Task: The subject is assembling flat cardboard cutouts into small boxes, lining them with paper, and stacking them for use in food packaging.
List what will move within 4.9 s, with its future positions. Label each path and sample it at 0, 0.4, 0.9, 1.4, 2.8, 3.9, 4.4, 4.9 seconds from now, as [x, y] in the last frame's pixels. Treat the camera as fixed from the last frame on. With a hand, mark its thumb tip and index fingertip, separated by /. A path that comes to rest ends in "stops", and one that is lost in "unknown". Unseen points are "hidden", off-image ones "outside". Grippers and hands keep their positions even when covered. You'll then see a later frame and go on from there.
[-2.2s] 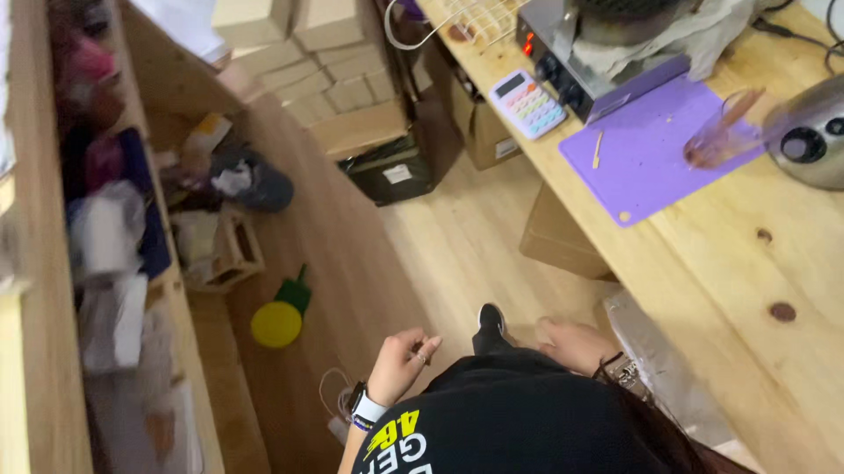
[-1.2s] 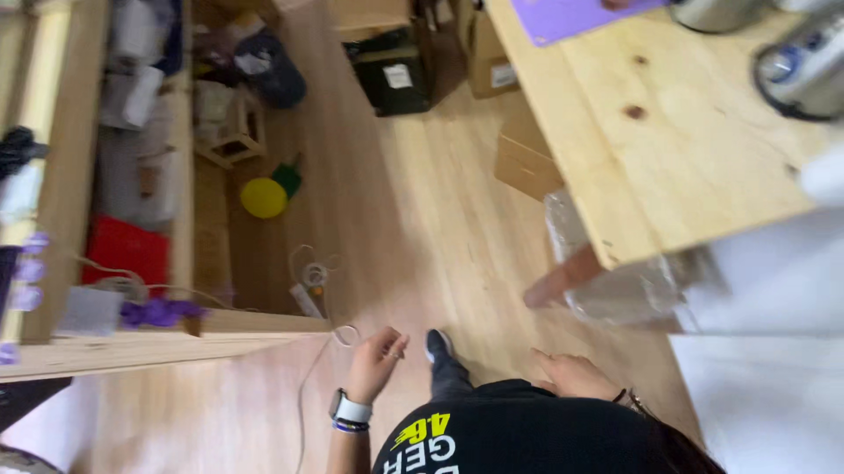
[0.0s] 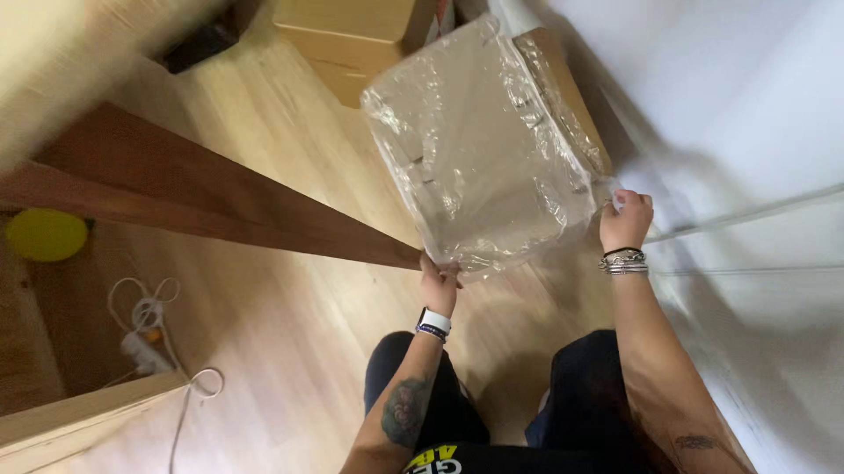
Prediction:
flat brown cardboard box cutout: hidden hidden hidden hidden [519, 152] [537, 154] [560, 154] [595, 179]
left hand: [454, 264]/[429, 246] [441, 260]/[427, 244] [441, 263]/[428, 247] [444, 258]/[432, 244] [440, 261]/[426, 244] [420, 262]/[417, 249] [409, 266]/[405, 254] [407, 266]/[400, 257]
right hand: [607, 203]/[614, 193] [598, 204]/[610, 185] [575, 197]/[600, 185] [573, 194]/[595, 192] [573, 190]/[599, 168] [616, 156]/[623, 167] [654, 191]/[666, 201] unknown

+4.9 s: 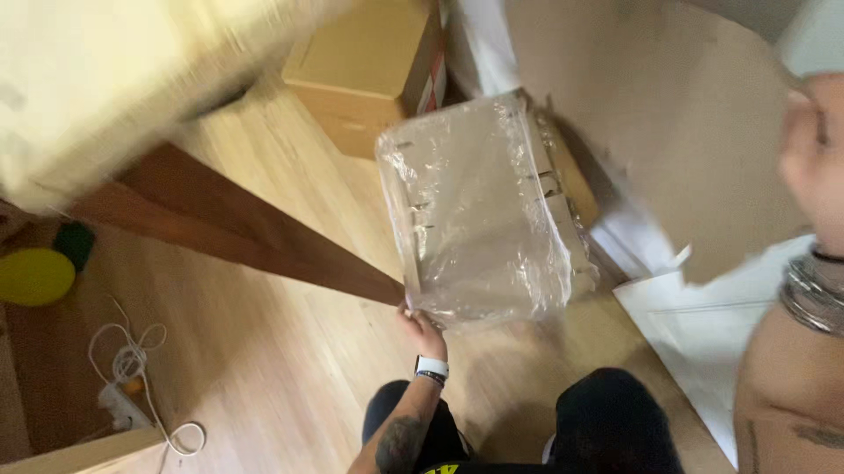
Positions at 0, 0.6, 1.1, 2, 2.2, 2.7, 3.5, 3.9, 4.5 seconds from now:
flat brown cardboard box cutout: [597, 227] [743, 313] outside outside outside outside outside outside outside
plastic-wrapped pack of cardboard cutouts: [477, 213] outside stops
left hand: [414, 311]/[406, 302] [451, 463]/[434, 423] outside/[291, 447] [197, 163]/[136, 115] [248, 128]/[142, 7] [351, 102]/[277, 58] [359, 70]/outside [372, 83]/[312, 20] [359, 64]/[298, 17]

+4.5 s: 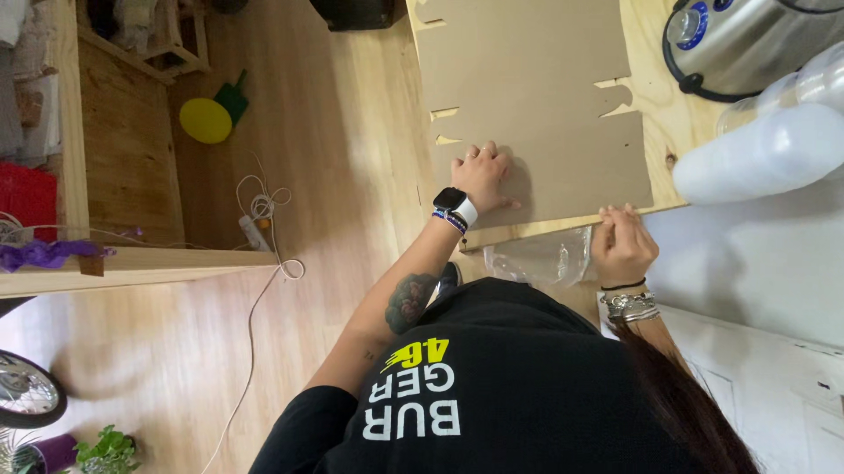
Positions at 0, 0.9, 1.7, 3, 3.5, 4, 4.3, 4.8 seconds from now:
flat brown cardboard box cutout: [530, 105] [530, 97] [521, 148] [521, 129] [522, 122] [518, 124] [525, 127] [538, 123]
left hand: [516, 210]/[501, 181] [512, 198]/[499, 175] [457, 289]/[449, 244] [461, 190]/[409, 156] [467, 190]/[412, 149] [469, 191]/[409, 146] [449, 198]/[415, 173] [450, 196]/[442, 203]
right hand: [608, 214]/[606, 210] [469, 239]/[468, 227] [568, 254]/[560, 255] [460, 253]/[465, 206] [526, 218]/[523, 191] [595, 198]/[596, 175] [584, 223]/[602, 191] [555, 237]/[561, 210]

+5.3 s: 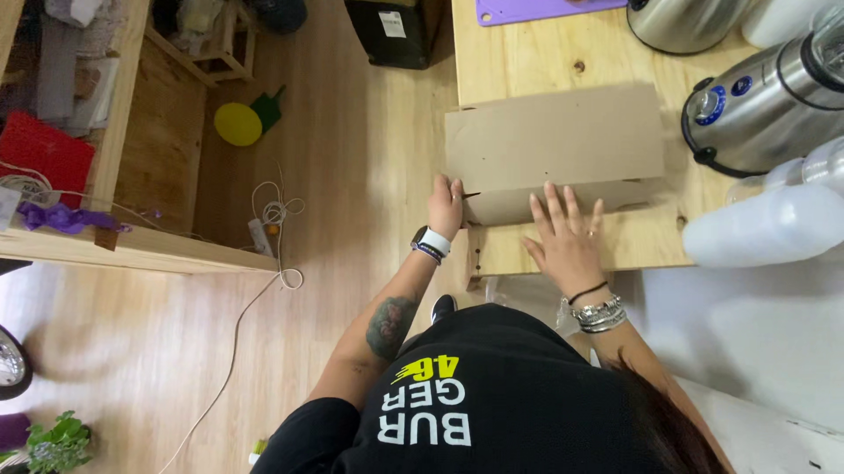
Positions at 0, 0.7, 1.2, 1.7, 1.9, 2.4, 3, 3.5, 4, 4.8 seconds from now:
flat brown cardboard box cutout: [557, 151] [539, 156] [541, 154] [502, 163] [502, 156] [544, 136] [567, 93] [556, 141] [558, 137] [560, 130]
left hand: [456, 179]/[452, 188] [484, 210]/[444, 195] [468, 200]/[455, 197] [483, 209]/[483, 191] [470, 206]/[463, 178] [434, 170]/[403, 122] [538, 179]/[539, 176] [525, 228]/[533, 224] [538, 216]/[536, 197] [537, 213]/[540, 208]
right hand: [522, 236]/[532, 195] [522, 249]/[546, 214] [565, 238]/[599, 204] [550, 206]/[544, 190] [554, 204]/[547, 191] [592, 214]/[582, 235] [572, 224]/[569, 210] [550, 262]/[557, 237] [516, 267]/[534, 236] [604, 248]/[615, 235]

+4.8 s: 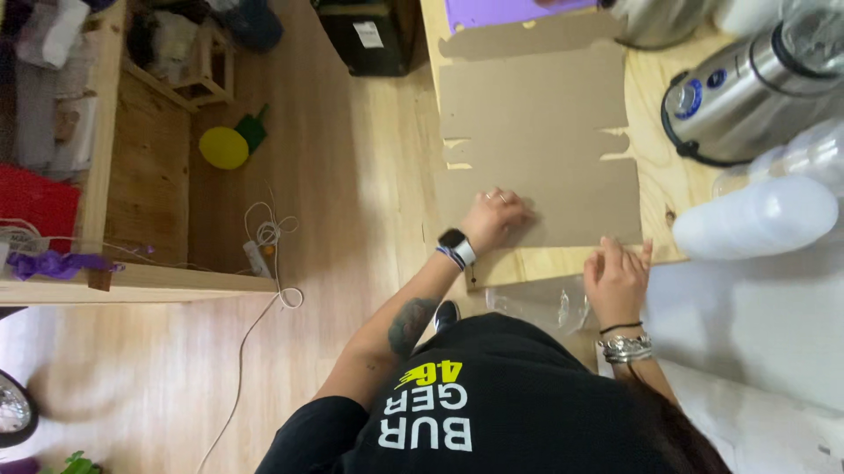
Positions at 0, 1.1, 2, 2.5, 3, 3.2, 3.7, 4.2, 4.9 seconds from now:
left hand: [523, 223]/[525, 218] [454, 265]/[471, 248] [487, 347]/[477, 255] [444, 320]/[430, 264] [438, 320]/[436, 271] [434, 302]/[430, 269] [395, 262]/[393, 247] [403, 240]/[410, 232] [472, 240]/[477, 212]
right hand: [592, 253]/[602, 240] [602, 254]/[598, 244] [536, 318]/[551, 227] [574, 308]/[595, 241] [570, 297]/[583, 240] [566, 288]/[578, 233] [565, 263]/[579, 231] [512, 264]/[515, 273] [576, 280]/[584, 259]

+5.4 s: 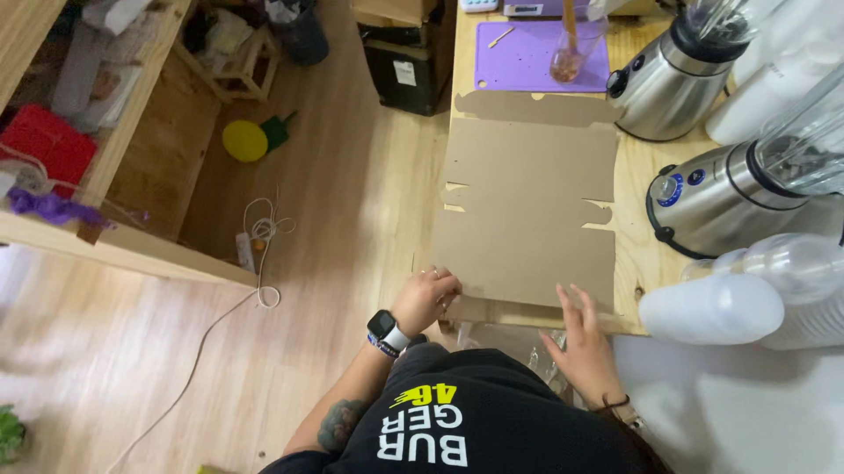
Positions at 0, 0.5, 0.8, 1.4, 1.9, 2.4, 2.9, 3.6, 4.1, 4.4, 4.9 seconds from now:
flat brown cardboard box cutout: [530, 208] [492, 215] [490, 207] [481, 208] [468, 216] [472, 210] [472, 210] [471, 214] [469, 213] [470, 219] [474, 220]
left hand: [453, 295]/[458, 294] [427, 289]/[427, 276] [412, 265]/[433, 239] [451, 286]/[476, 261] [442, 294]/[456, 263] [501, 310]/[521, 285] [501, 334]/[529, 290] [492, 334]/[523, 291] [489, 332]/[521, 292] [497, 344]/[522, 292] [491, 317]/[497, 275]
right hand: [540, 336]/[557, 287] [560, 312]/[571, 284] [531, 325]/[522, 298] [559, 328]/[560, 279] [539, 337]/[537, 322] [559, 322]/[559, 303] [553, 286]/[567, 278] [557, 312]/[559, 309] [546, 305]/[547, 299] [563, 313]/[568, 307] [516, 329]/[540, 304]

